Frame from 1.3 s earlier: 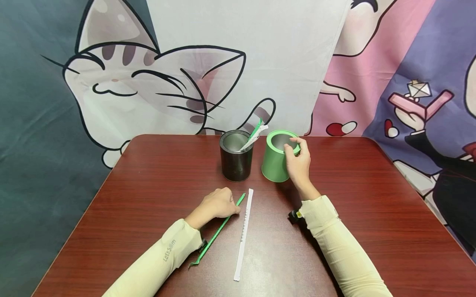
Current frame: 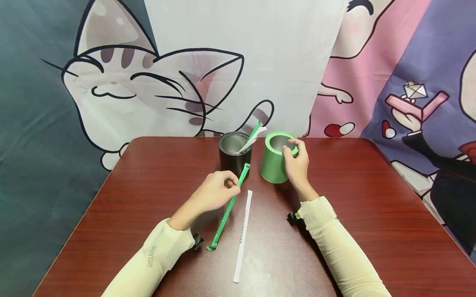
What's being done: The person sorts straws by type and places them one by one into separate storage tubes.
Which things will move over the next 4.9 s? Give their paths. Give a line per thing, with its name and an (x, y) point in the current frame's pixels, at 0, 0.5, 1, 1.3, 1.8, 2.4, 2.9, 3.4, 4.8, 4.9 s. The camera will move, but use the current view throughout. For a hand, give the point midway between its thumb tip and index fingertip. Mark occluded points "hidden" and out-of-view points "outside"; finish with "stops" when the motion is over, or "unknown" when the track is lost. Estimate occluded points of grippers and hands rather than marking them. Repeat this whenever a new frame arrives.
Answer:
green wrapped straw: (230, 206) (236, 198) (238, 190) (240, 188) (242, 178) (245, 167) (250, 157) (255, 149) (267, 149) (268, 149)
left hand: (237, 188) (238, 184) (237, 178) (236, 176) (238, 173) (241, 166) (244, 156) (251, 148) (264, 150) (264, 149)

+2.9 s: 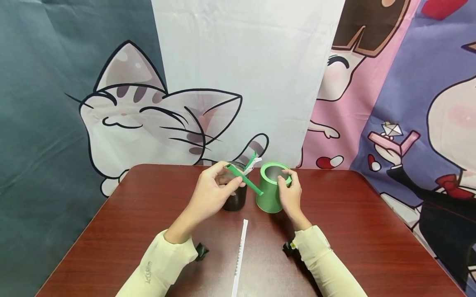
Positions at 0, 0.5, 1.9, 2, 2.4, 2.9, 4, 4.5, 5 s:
green wrapped straw: (246, 180) (251, 173) (262, 174) (262, 174) (264, 175) (267, 176) (270, 177) (274, 176) (274, 176)
left hand: (240, 177) (247, 171) (258, 173) (259, 173) (261, 174) (265, 175) (269, 179) (266, 182) (261, 192)

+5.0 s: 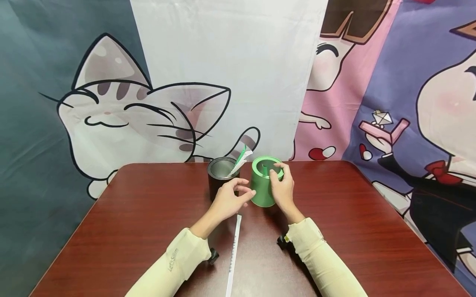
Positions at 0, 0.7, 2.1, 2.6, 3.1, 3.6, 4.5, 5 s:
white wrapped straw: (234, 258) (234, 258) (234, 258) (233, 259) (231, 259) (226, 255) (224, 250) (219, 231)
left hand: (252, 188) (249, 208) (239, 224) (238, 228) (239, 231) (239, 231) (239, 231) (240, 223)

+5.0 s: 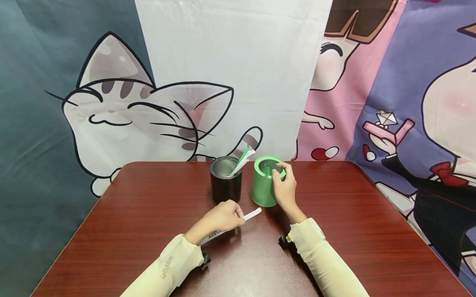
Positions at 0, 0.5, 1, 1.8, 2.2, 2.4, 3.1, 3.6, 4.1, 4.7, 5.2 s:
white wrapped straw: (222, 230) (225, 225) (234, 220) (239, 212) (246, 198) (246, 191) (240, 173) (239, 166) (241, 165) (244, 168) (247, 168)
left hand: (242, 222) (242, 213) (245, 209) (246, 202) (244, 194) (242, 189) (233, 175) (233, 168) (235, 167) (241, 169) (245, 170)

